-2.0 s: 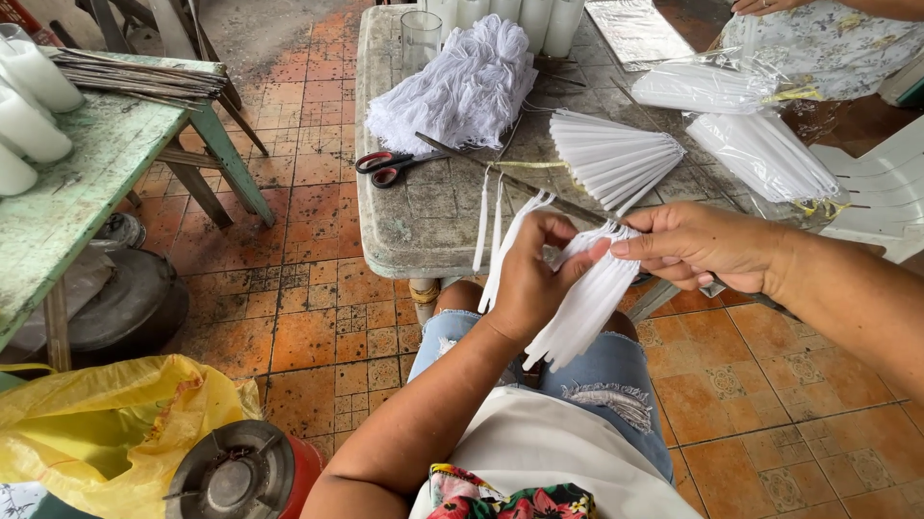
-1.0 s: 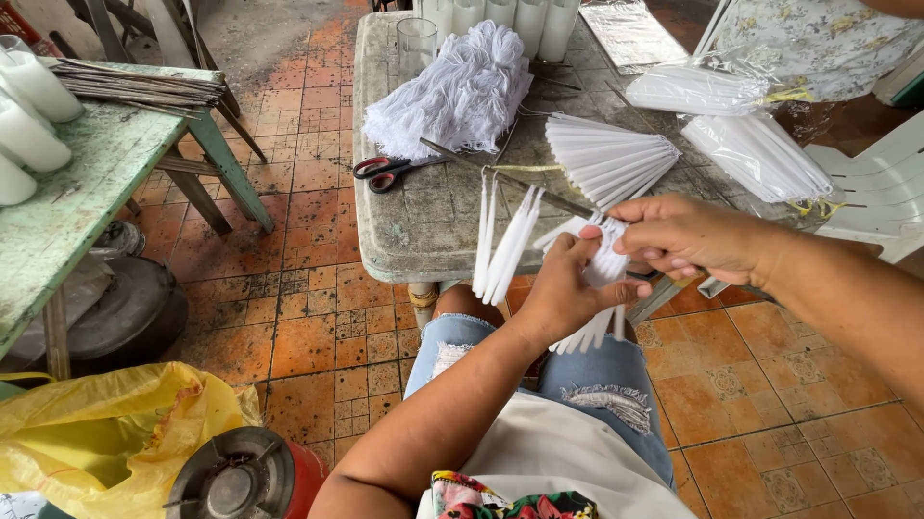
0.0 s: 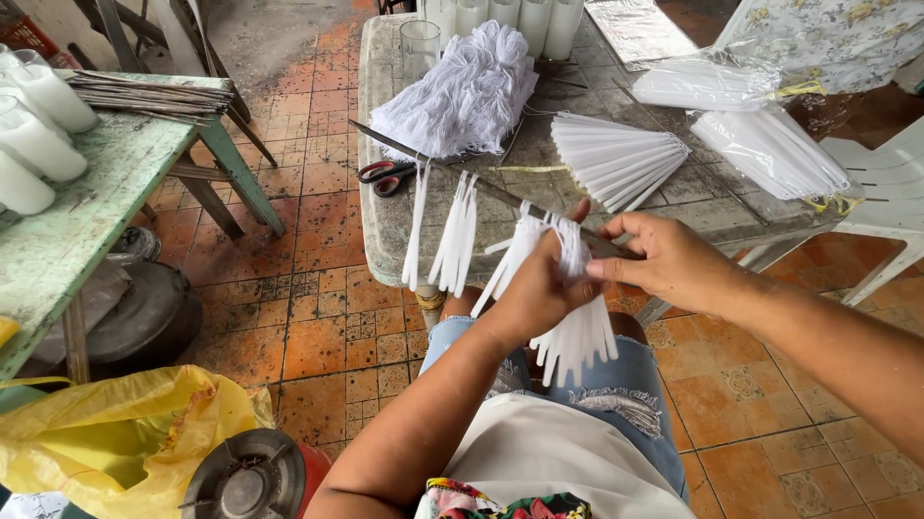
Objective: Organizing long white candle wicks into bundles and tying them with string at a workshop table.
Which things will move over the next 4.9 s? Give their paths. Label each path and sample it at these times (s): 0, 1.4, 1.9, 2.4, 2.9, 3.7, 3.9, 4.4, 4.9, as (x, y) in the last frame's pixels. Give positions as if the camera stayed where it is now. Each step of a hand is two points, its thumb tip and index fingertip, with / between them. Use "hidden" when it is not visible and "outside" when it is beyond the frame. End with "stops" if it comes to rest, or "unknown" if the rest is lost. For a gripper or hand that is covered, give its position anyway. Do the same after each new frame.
bunch of thin white candles: (566, 300) (596, 279) (601, 279) (605, 283) (600, 284) (595, 290) (593, 286) (599, 292) (600, 292)
long dark stick: (546, 216) (590, 165) (591, 168) (590, 175) (580, 175) (568, 175) (569, 173) (569, 173) (575, 178)
left hand: (608, 285)/(595, 218) (605, 237)/(611, 244) (598, 237)/(604, 247) (613, 243)/(609, 248) (619, 244)/(597, 256) (631, 260)/(597, 267) (621, 252)/(605, 256) (625, 256)/(605, 261) (633, 261)/(593, 265)
right hand: (593, 265)/(591, 243) (621, 227)/(622, 221) (626, 228)/(623, 225) (639, 236)/(632, 232) (645, 239)/(630, 244) (636, 235)/(624, 237) (638, 234)/(635, 245) (638, 235)/(632, 243) (636, 233)/(637, 249)

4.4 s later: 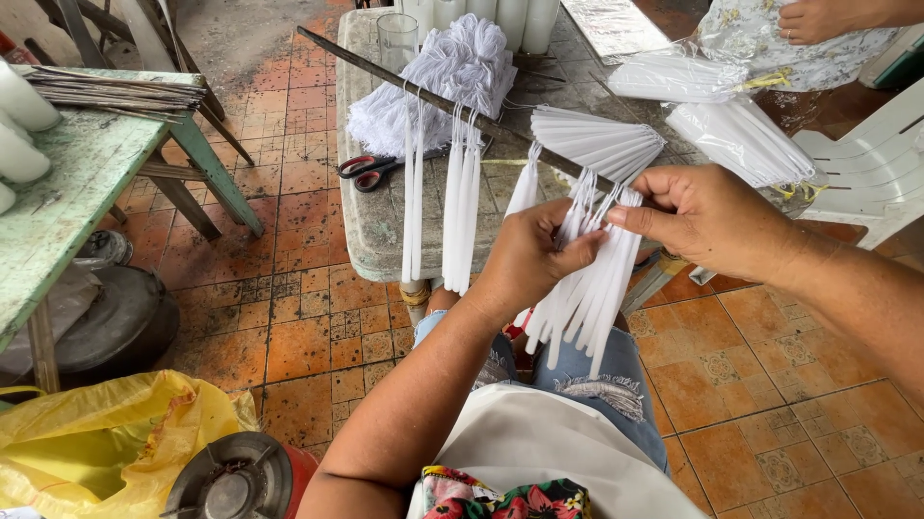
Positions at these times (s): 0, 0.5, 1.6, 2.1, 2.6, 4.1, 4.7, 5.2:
bunch of thin white candles: (580, 274) (581, 273) (573, 269) (560, 203) (539, 149) (542, 123) stops
long dark stick: (549, 157) (554, 161) (579, 170) (572, 105) (549, 31) (521, 31) (525, 26) (533, 23)
left hand: (604, 237)/(586, 242) (612, 242)/(574, 247) (573, 244)/(574, 222) (603, 182)/(587, 165) (568, 104)/(573, 106) (549, 90)/(545, 90) (562, 93)/(550, 91) (564, 99)/(549, 100)
right hand: (617, 216)/(611, 225) (615, 214)/(616, 230) (603, 216)/(613, 228) (582, 139)/(596, 152) (575, 74)/(579, 74) (564, 69)/(568, 79) (568, 65)/(573, 76) (566, 59)/(574, 69)

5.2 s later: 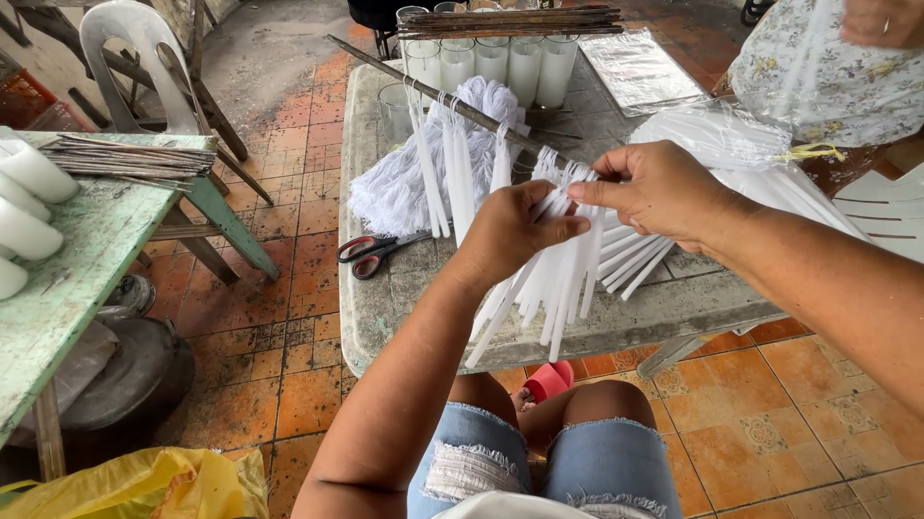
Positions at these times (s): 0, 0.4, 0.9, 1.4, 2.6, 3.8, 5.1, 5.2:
bunch of thin white candles: (552, 257) (554, 256) (550, 263) (549, 254) (541, 228) (550, 242) (584, 254) (592, 260)
long dark stick: (537, 148) (540, 152) (539, 154) (546, 155) (558, 128) (568, 129) (590, 169) (606, 180)
left hand: (576, 226)/(558, 221) (570, 222)/(558, 217) (574, 222)/(559, 222) (564, 212)/(553, 202) (560, 194)/(557, 191) (576, 194)/(539, 209) (429, 155)/(430, 132) (430, 171)/(425, 175)
right hand: (575, 192)/(586, 196) (584, 191)/(592, 197) (582, 192)/(592, 196) (579, 191)/(581, 162) (582, 142)/(572, 111) (593, 139)/(584, 110) (643, 198)/(634, 175) (663, 209)/(648, 184)

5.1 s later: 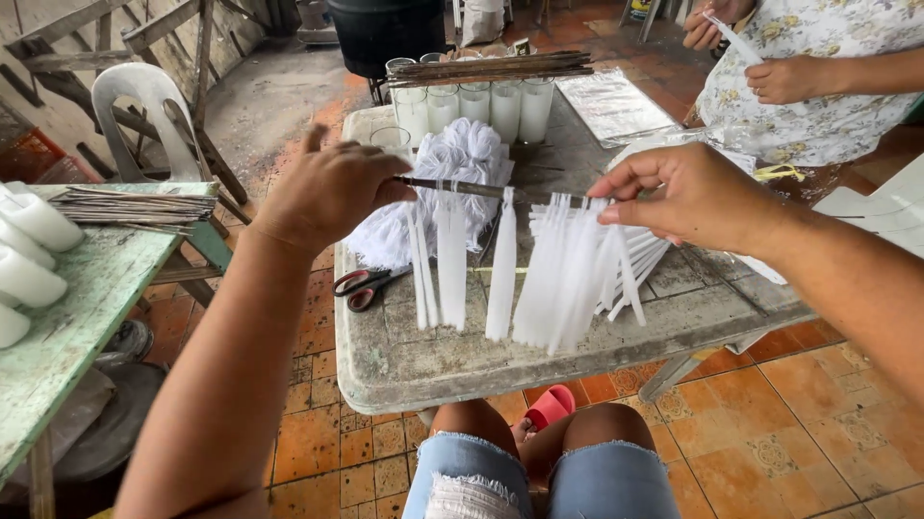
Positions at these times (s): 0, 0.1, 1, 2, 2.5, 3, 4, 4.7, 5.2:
bunch of thin white candles: (556, 274) (563, 279) (540, 285) (565, 228) (639, 145) (720, 56) stops
long dark stick: (556, 198) (571, 205) (754, 226) (702, 263) (766, 157) hidden hidden hidden (706, 218)
long metal needle: hidden hidden hidden (489, 231) (489, 231) (493, 229) (504, 254) (466, 263) (497, 232)
yellow tying string: (482, 268) (482, 268) (482, 268) (482, 268) (482, 268) (482, 268) (554, 254) (566, 246) (563, 200)
left hand: (411, 191)/(412, 171) (412, 205)/(408, 209) (575, 225)/(576, 223) (513, 150)/(520, 119) (462, 249)/(481, 242) (484, 238)/(485, 245) (533, 269)/(527, 263) (519, 260)/(518, 259) (502, 243)/(507, 241)
right hand: (605, 221)/(596, 201) (625, 230)/(611, 208) (590, 229)/(589, 217) (689, 254)/(662, 257) (761, 166)/(746, 152) (805, 173)/(817, 125) (529, 289)/(532, 272) (560, 291)/(547, 279) (562, 314)/(585, 262)

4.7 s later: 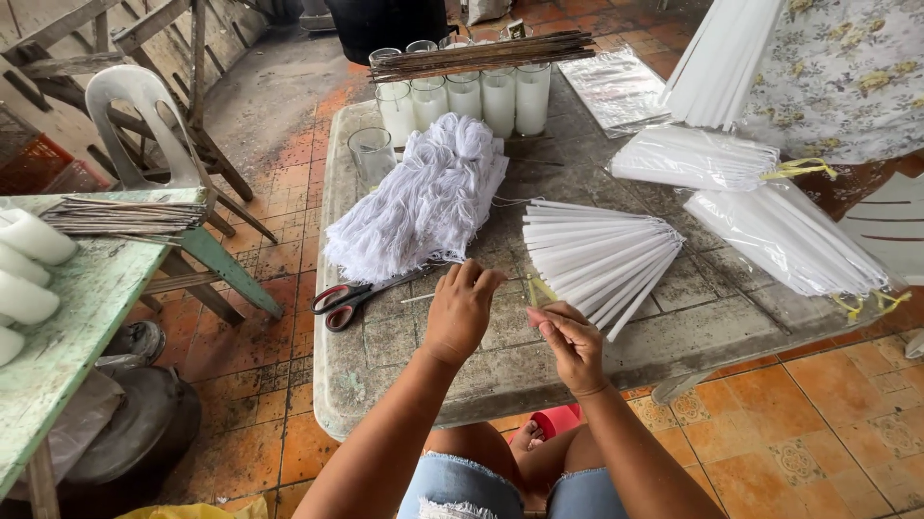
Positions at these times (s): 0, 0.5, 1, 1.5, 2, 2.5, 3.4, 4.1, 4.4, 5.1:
bunch of thin white candles: (722, 58) (722, 58) (722, 58) (722, 58) (722, 58) (584, 257) (442, 310) (432, 322) (426, 323) (438, 323)
long dark stick: hidden (689, 279) (689, 279) (689, 279) (677, 297) (708, 235) (596, 257) (579, 263) (576, 264) (583, 258)
long metal needle: (433, 296) (454, 273) (430, 261) (400, 250) (358, 254) (380, 270) (358, 283) (389, 263) (394, 265) (426, 260)
yellow tying string: (534, 288) (520, 246) (490, 296) (466, 306) (421, 393) (372, 393) hidden hidden hidden (375, 311)
left hand: (500, 284)/(498, 283) (471, 275)/(476, 272) (477, 298)/(479, 295) (443, 286)/(415, 263) (368, 303)/(361, 278) (362, 306)/(370, 298) (326, 293)/(333, 284) (364, 268)/(369, 262) (370, 268)/(377, 263) (395, 263)/(394, 256)
right hand: (541, 324)/(527, 310) (533, 363)/(560, 303) (496, 333)/(497, 328) (492, 355)/(494, 352) (684, 294)/(694, 288) (713, 243)/(727, 235) (643, 272)/(640, 251) (634, 276)/(627, 250) (631, 276)/(620, 251) (627, 262)/(612, 247)

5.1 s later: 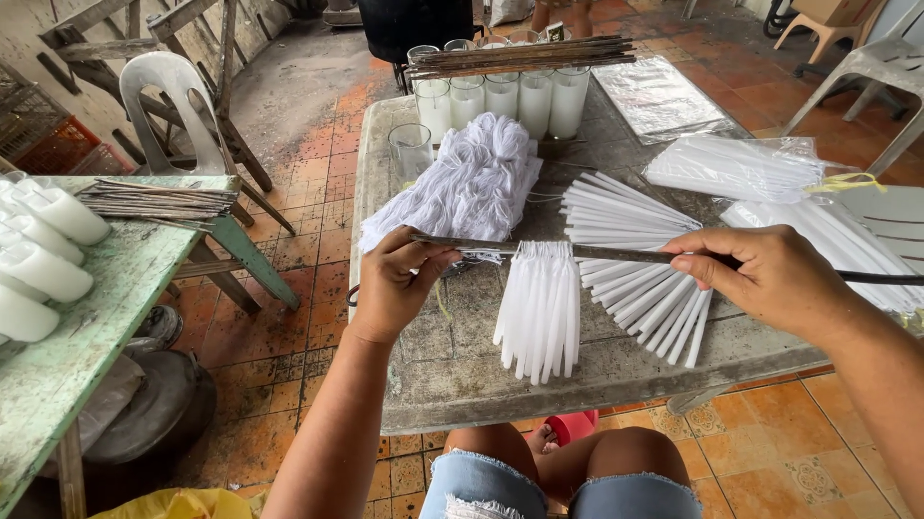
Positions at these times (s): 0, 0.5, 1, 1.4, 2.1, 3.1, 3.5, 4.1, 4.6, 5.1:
bunch of thin white candles: (539, 310) (537, 308) (533, 309) (534, 307) (522, 309) (481, 291) (485, 288) (525, 298) (549, 304) (541, 305)
long dark stick: (657, 257) (653, 254) (651, 253) (647, 252) (628, 249) (653, 286) (593, 178) (587, 154) stops
long metal needle: (498, 252) (490, 252) (500, 253) (498, 253) (534, 254) (502, 191) (512, 199) (578, 219) (592, 237) (593, 251)
yellow tying string: (442, 300) hidden hidden hidden (466, 306) (460, 325) (454, 326) (458, 319) (479, 253) (498, 196)
left hand: (453, 255)/(454, 248) (432, 257)/(434, 250) (447, 260)/(446, 245) (436, 257)/(439, 250) (482, 261)/(481, 257) (446, 229)/(453, 230) (459, 224)/(464, 220) (507, 214)/(517, 172) (511, 160)/(521, 172) (755, 313)/(777, 318)
right hand: (686, 264)/(669, 249) (683, 268)/(675, 244) (671, 264)/(666, 244) (670, 264)/(662, 244) (644, 257)/(625, 241) (641, 298)/(643, 281) (586, 207)/(598, 190) (524, 225)/(512, 205) (545, 227)/(531, 232) (524, 232)/(512, 223)

